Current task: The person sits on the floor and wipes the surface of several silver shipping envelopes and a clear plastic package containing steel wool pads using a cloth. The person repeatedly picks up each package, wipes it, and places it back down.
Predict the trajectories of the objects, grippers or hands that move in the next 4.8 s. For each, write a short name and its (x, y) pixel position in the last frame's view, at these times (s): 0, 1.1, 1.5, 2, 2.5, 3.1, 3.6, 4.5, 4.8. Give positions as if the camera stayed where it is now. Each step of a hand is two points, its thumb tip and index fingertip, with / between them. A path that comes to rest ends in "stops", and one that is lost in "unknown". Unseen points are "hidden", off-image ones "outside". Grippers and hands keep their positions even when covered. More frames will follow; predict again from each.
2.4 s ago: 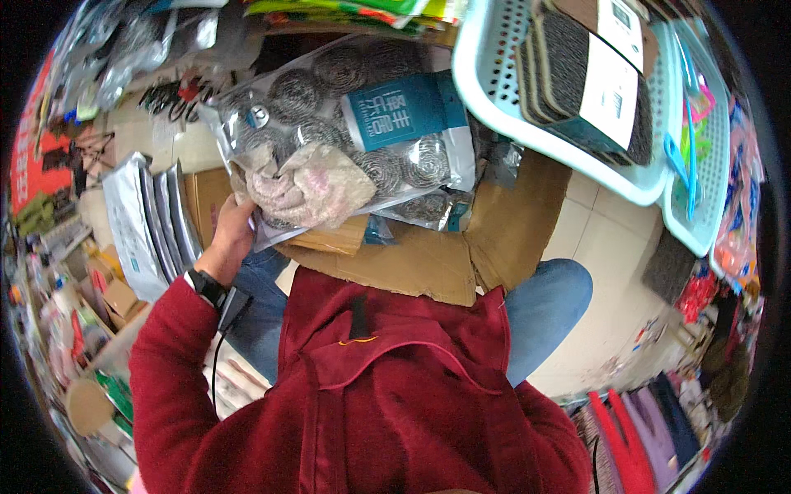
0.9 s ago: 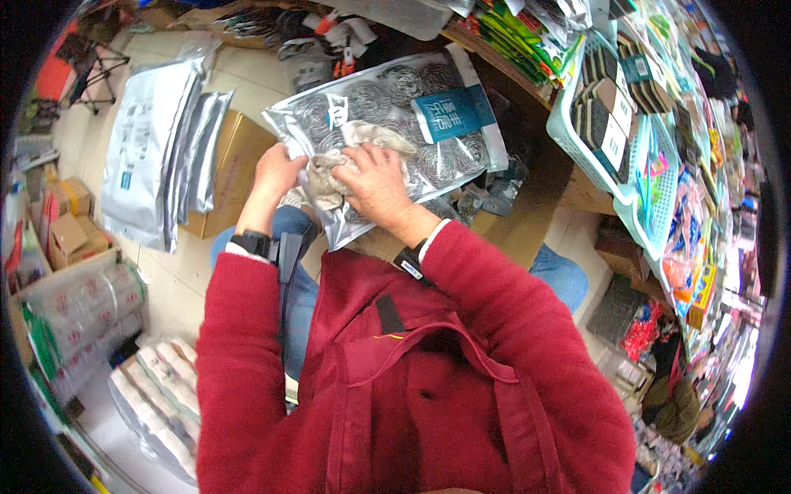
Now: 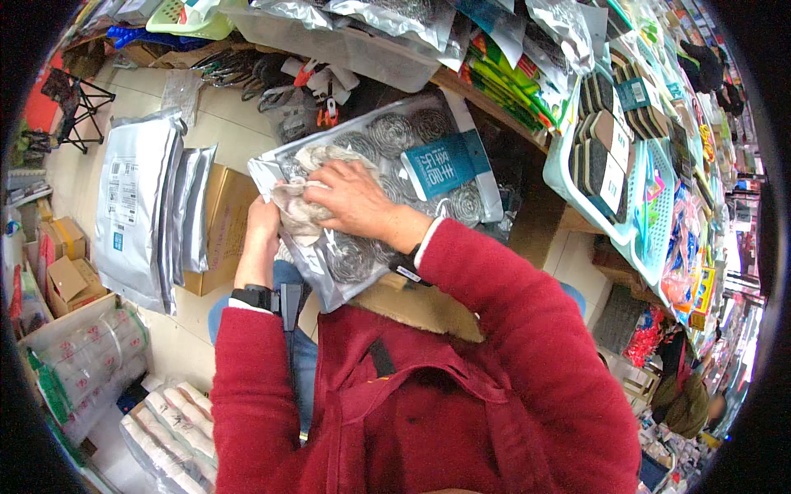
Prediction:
beige wiping cloth: (315, 191) (427, 179) (366, 205) (411, 273) (281, 187) (391, 311) (365, 323) (483, 138) (498, 334)
silver-backed steel wool package: (377, 188) (361, 193) (374, 201) (374, 205) (364, 210) (371, 227) (416, 299) (464, 329) (462, 293)
left hand: (280, 184)/(287, 187) (276, 199)/(280, 200) (314, 274)/(325, 266) (337, 279)/(333, 265) (356, 288)/(326, 247) (339, 306)/(307, 249) (355, 391)/(359, 306) (393, 418)/(424, 333) (423, 362)/(428, 268)
right hand: (323, 218)/(312, 194) (431, 204)/(435, 188) (370, 236)/(363, 217) (420, 274)/(410, 261) (292, 208)/(285, 196) (399, 316)/(392, 306) (401, 310)/(400, 306) (497, 156)/(499, 133) (499, 340)/(501, 325)

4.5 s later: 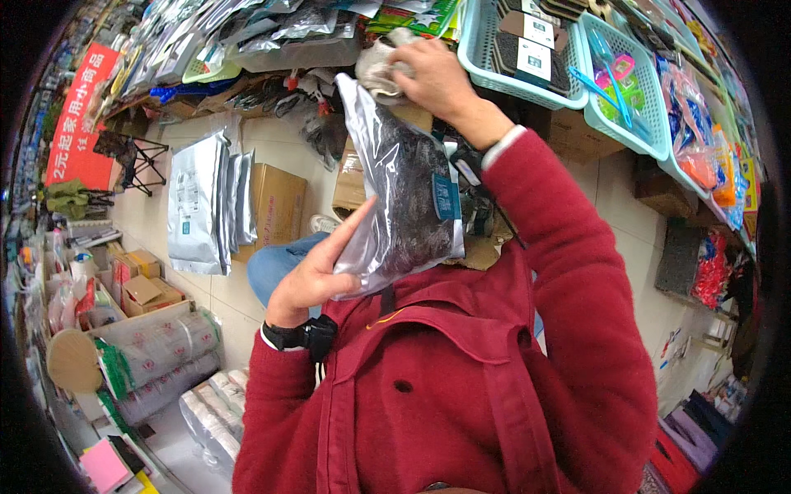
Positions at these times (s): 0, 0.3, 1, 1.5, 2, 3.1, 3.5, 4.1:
beige wiping cloth: (383, 67) (422, 184) (500, 217) (572, 208) (474, 133) (312, 183) (450, 212) (400, 178)
silver-backed steel wool package: (398, 191) (387, 162) (451, 167) (422, 162) (355, 188) (361, 169) (341, 180) (342, 190)
left hand: (352, 282)/(367, 200) (369, 223)/(362, 153) (385, 132)/(373, 99) (257, 89)/(281, 69) (261, 143)/(283, 137) (249, 153)/(287, 140) (237, 174)/(263, 164) (242, 181)/(265, 175)
right hand: (400, 73)/(394, 59) (444, 204)/(400, 162) (502, 174)/(485, 154) (561, 127)/(547, 102) (495, 95)/(493, 88) (341, 193)/(336, 159) (446, 193)/(443, 180) (415, 188)/(411, 163)

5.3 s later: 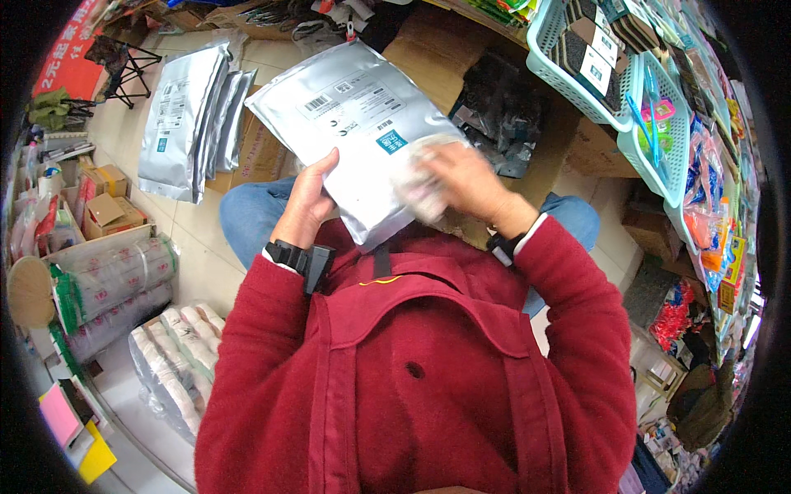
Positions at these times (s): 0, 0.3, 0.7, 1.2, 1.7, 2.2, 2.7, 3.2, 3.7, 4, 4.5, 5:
beige wiping cloth: (424, 183) (495, 129) (317, 166) (498, 185) (486, 208) (404, 157) (419, 154) (426, 161) (281, 96) (185, 142) (204, 86) (513, 141)
silver-backed steel wool package: (358, 136) (366, 140) (369, 139) (366, 147) (346, 150) (171, 98) (189, 120) (184, 121) (184, 122) (180, 120) (179, 113) (179, 113)
left hand: (337, 149)/(346, 144) (333, 149)/(341, 144) (337, 161)/(345, 155) (332, 156)/(345, 150) (282, 164)/(294, 137) (124, 143)/(130, 131) (170, 149)/(175, 148) (174, 150)/(177, 152) (189, 165)/(199, 161) (186, 169)/(198, 163) (187, 174)/(202, 171) (293, 88)/(308, 87)
right hand: (447, 182)/(430, 165) (506, 137)/(509, 115) (339, 165)/(322, 139) (493, 161)/(490, 149) (464, 154)/(453, 133) (421, 148)/(407, 111) (433, 148)/(425, 124) (440, 156)/(433, 137) (289, 85)/(287, 63) (202, 149)/(195, 144) (219, 80)/(209, 63) (536, 131)/(523, 123)

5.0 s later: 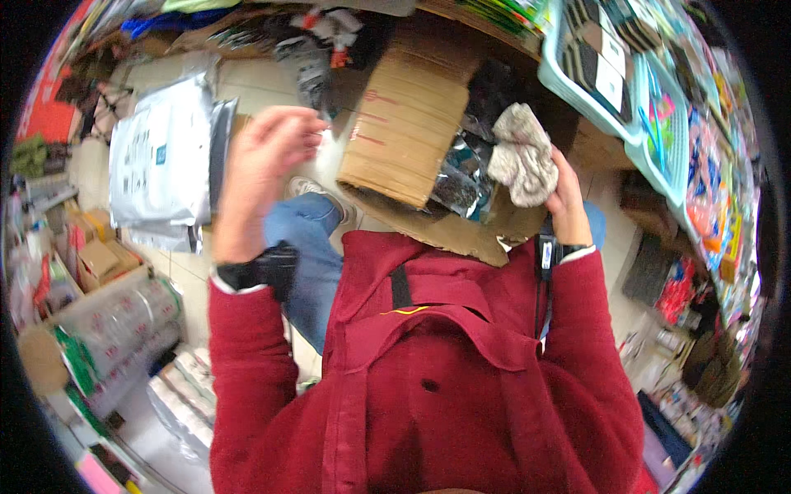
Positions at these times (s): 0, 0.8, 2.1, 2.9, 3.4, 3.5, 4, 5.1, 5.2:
beige wiping cloth: (523, 154) (544, 159) (570, 159) (592, 222) (591, 220) (552, 192) (508, 199) (350, 110) (380, 91)
silver-backed steel wool package: hidden (468, 149) (503, 145) (528, 219) (501, 207) (463, 179) (415, 163) (402, 155) (400, 158)
left hand: (294, 130)/(309, 125) (490, 154)/(493, 153) (479, 161)/(481, 163) (497, 210)/(506, 208) (442, 267)/(449, 228) (393, 247)/(393, 211) (348, 213)/(355, 200) (350, 186)/(353, 182) (350, 186)/(353, 182)
right hand: (546, 143)/(531, 134) (567, 148)/(563, 143) (590, 157)/(588, 150) (611, 224)/(613, 206) (606, 229)/(596, 212) (571, 202)/(552, 195) (497, 207)/(489, 187) (380, 122)/(372, 103) (402, 114)/(397, 96)

